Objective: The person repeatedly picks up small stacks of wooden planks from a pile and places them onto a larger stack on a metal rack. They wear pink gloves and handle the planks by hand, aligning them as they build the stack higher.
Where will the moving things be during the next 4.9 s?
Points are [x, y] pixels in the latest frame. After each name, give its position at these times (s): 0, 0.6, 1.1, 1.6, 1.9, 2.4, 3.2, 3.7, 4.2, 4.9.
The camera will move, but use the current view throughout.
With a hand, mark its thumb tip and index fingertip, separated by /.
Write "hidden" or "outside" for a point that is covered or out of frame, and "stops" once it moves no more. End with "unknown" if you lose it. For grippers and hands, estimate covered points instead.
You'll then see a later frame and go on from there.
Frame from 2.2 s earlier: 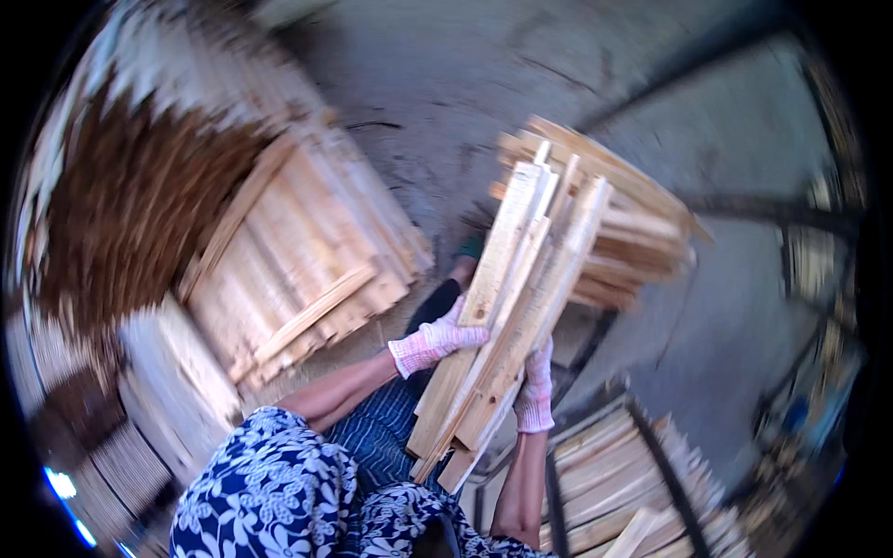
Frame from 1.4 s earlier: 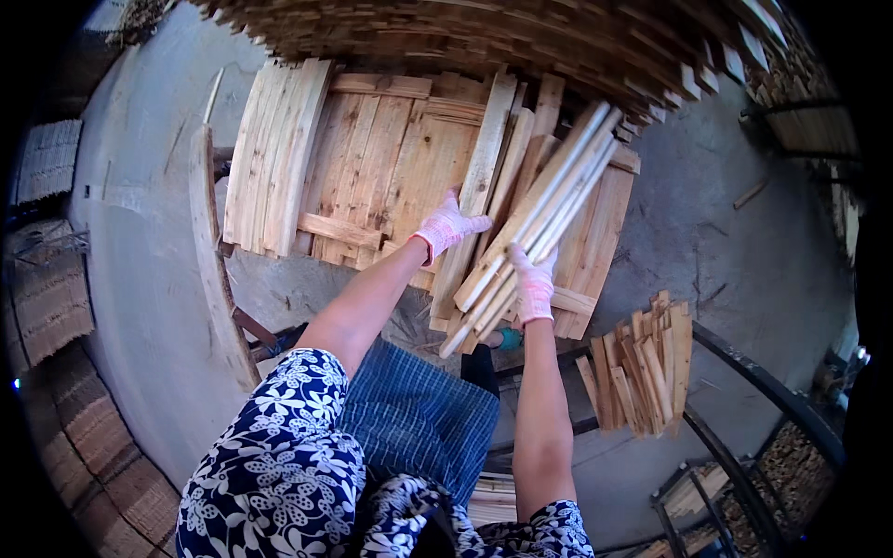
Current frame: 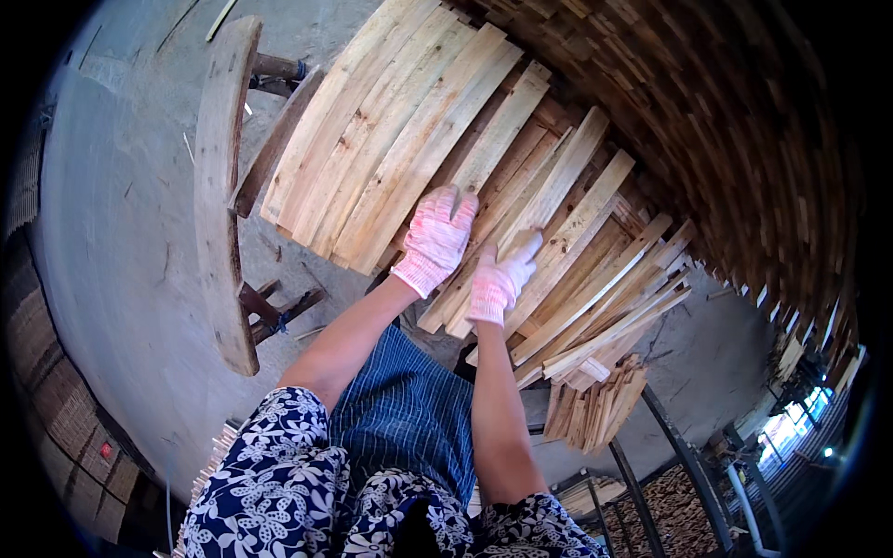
bundle of pale wooden planks: [607, 304] [607, 304] [612, 330] [599, 318] [592, 298] [605, 310] [604, 298] [598, 280] [610, 278] [624, 302]
pale wooden plank: [569, 244] [569, 244] [569, 244] [561, 261] [566, 252] [511, 192] hidden hidden hidden hidden
left hand: [465, 221]/[472, 195] [334, 90]/[323, 85] [509, 232]/[506, 183] [506, 263]/[517, 221] [496, 244]/[508, 194] [467, 189]/[481, 159] [279, 115]/[270, 95] [566, 300]/[551, 264] [484, 213]/[481, 163] [497, 239]/[509, 214]
right hand: [488, 245]/[542, 241] [448, 193]/[494, 184] [610, 322]/[630, 329] [611, 311]/[637, 314] [585, 283]/[626, 293] [564, 333]/[621, 319] [482, 233]/[524, 216] [552, 306]/[592, 298] [585, 287]/[628, 282] [542, 269]/[590, 250]

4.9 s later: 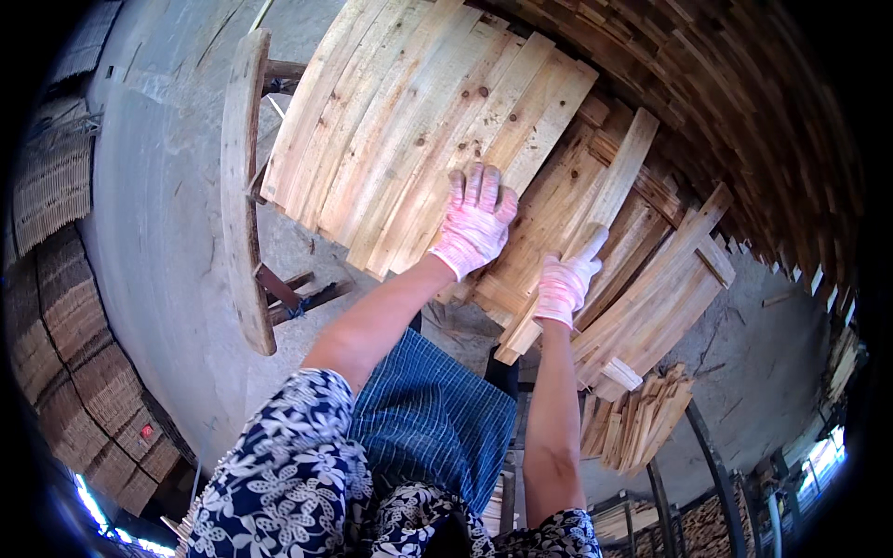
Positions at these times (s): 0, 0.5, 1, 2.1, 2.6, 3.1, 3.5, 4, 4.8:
bundle of pale wooden planks: [649, 286] [649, 286] [625, 255] [622, 274] hidden hidden hidden hidden hidden
bundle of mixed wooden planks: hidden hidden hidden hidden hidden [582, 379] [580, 383] [583, 383] [567, 397]
left hand: [501, 221]/[508, 191] [466, 249]/[473, 200] [441, 300]/[466, 250] [423, 311]/[460, 273] [420, 257]/[443, 223] [609, 381]/[628, 373] [587, 374]/[607, 363] [598, 382]/[618, 379] [576, 413]/[579, 381]
right hand: [557, 254]/[609, 231] [504, 216]/[553, 205] [576, 270]/[617, 257] [616, 288]/[622, 272] [580, 254]/[596, 243] [573, 379]/[559, 372] [578, 379]/[566, 370] [564, 407]/[564, 379] [562, 416]/[556, 395]

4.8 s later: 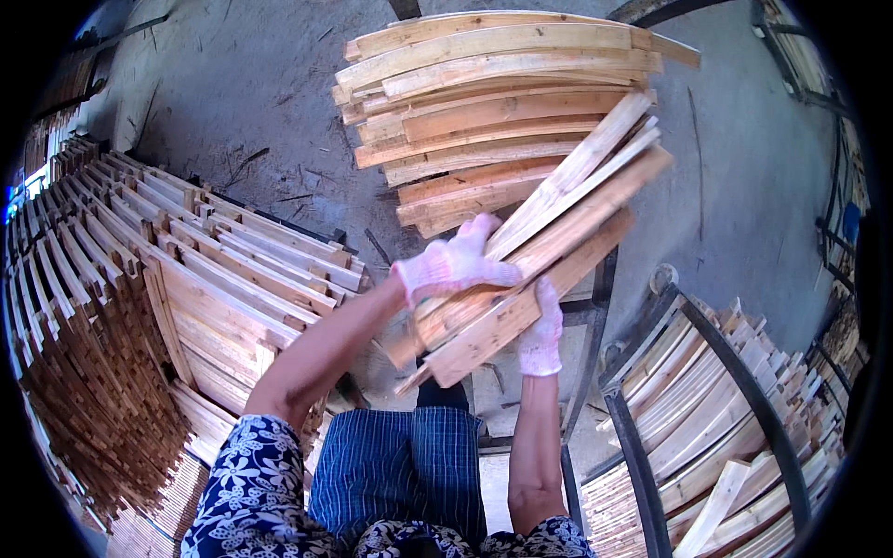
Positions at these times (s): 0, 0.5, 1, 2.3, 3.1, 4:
bundle of mixed wooden planks: [537, 237] [538, 302] [454, 322] [228, 403] [210, 451] [210, 451]
short brown plank: [530, 300] [558, 366] [503, 308] hidden hidden hidden
bunch of narrow wooden strips: hidden hidden hidden [272, 387] [294, 391] [285, 395]
left hand: [519, 277]/[495, 231] [516, 387]/[497, 339] [462, 311]/[457, 290] [293, 406]/[297, 393] [323, 409]/[321, 406] [312, 403]/[295, 403]
right hand: [544, 280]/[527, 264] [546, 384]/[526, 363] [490, 304]/[484, 297] [317, 339]/[277, 308] [321, 350]/[292, 338] [279, 349]/[262, 312]

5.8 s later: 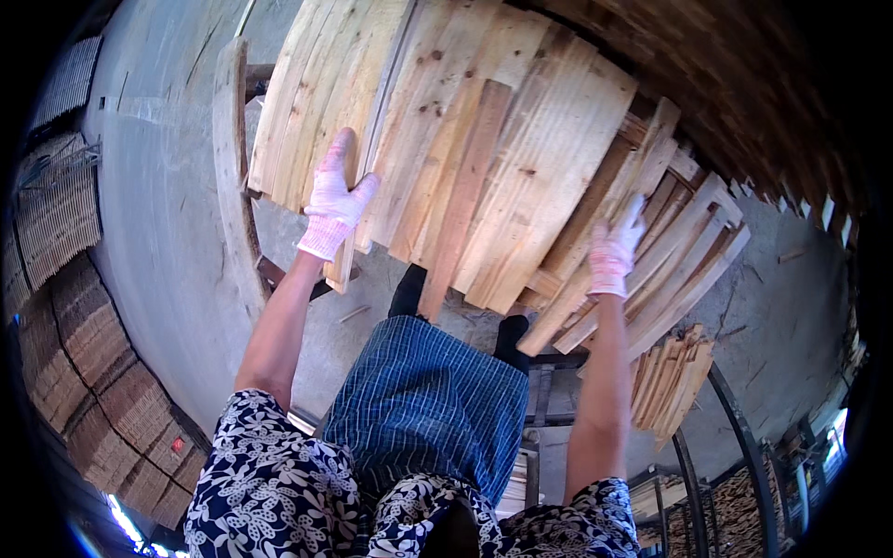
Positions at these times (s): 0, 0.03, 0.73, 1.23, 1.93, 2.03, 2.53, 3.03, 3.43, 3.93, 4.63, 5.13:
short brown plank: [467, 195] [467, 195] [460, 158] hidden hidden hidden [631, 317] [513, 117] [411, 30] [424, 11] outside [226, 87]
bunch of narrow wooden strips: [366, 133] [363, 137] [396, 107] [453, 124] [431, 127] [435, 125] [431, 128] [397, 268] [429, 272] [399, 300] [456, 264] [429, 243]
left hand: [374, 176]/[347, 131] [375, 174]/[350, 131] [400, 142]/[383, 102] [439, 161]/[433, 120] [438, 161]/[416, 133] [439, 160]/[417, 132] [470, 153]/[429, 117] [414, 271]/[417, 263] [445, 272]/[455, 260] [416, 299]/[423, 291] [487, 268]/[476, 269] [459, 242]/[456, 249]
right hand: [602, 221]/[641, 197] [610, 213]/[647, 190] [433, 188]/[465, 152] [638, 254]/[666, 244] [651, 264]/[678, 262] [647, 287]/[677, 282] [622, 288]/[654, 275] [572, 170]/[550, 129] [549, 78]/[511, 39] [541, 42]/[506, 8] [586, 20]/outside [368, 36]/[406, 17]

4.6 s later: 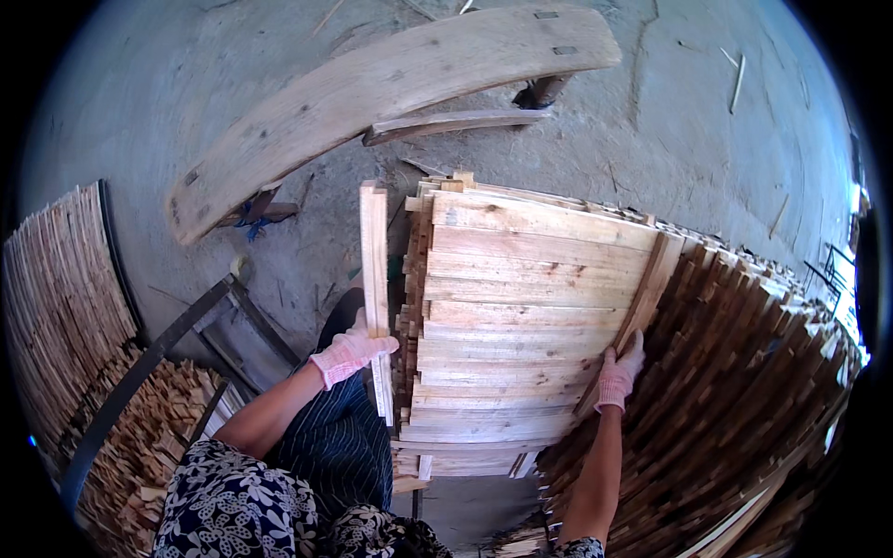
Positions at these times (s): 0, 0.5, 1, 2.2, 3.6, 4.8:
short brown plank: [635, 321] [614, 409] stops
bunch of narrow wooden strips: [377, 300] [387, 274] [418, 279] [386, 351] [483, 299] [491, 337]
left hand: [401, 344]/[379, 313] [414, 321]/[392, 299] [421, 355]/[390, 324] [369, 353]/[371, 342] [407, 307]/[416, 269] [471, 336]/[514, 337]
right hand: [613, 344]/[638, 325] [596, 181]/[609, 201] [604, 225]/[598, 220] [480, 406]/[497, 418] [426, 366]/[446, 344] [510, 395]/[531, 399]

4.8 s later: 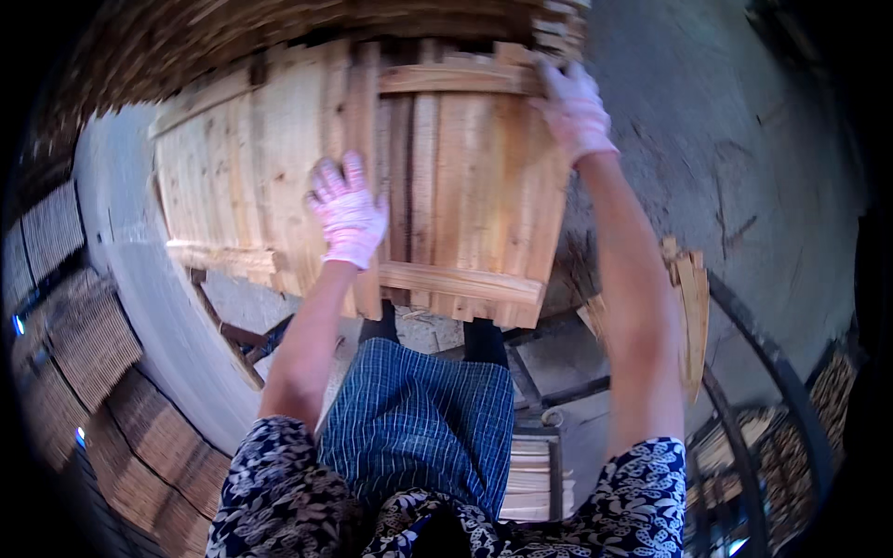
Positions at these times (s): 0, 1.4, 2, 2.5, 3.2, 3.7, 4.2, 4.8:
bundle of long wooden planks: hidden [681, 291] [673, 281] [647, 303] [623, 309] [596, 347] [567, 370] [594, 315]
left hand: [377, 191]/[346, 150] [485, 182]/[493, 166] [694, 237]/[693, 203] [619, 277]/[632, 249] [613, 304]/[622, 263] [590, 359]/[580, 324] [579, 368]/[557, 358] [574, 363]/[545, 296]
right hand: [536, 95]/[540, 56] [459, 222]/[461, 203] [654, 268]/[638, 272] [633, 287]/[612, 271] [606, 308]/[598, 283] [580, 363]/[575, 350] [589, 378]/[576, 362] [604, 346]/[613, 306]

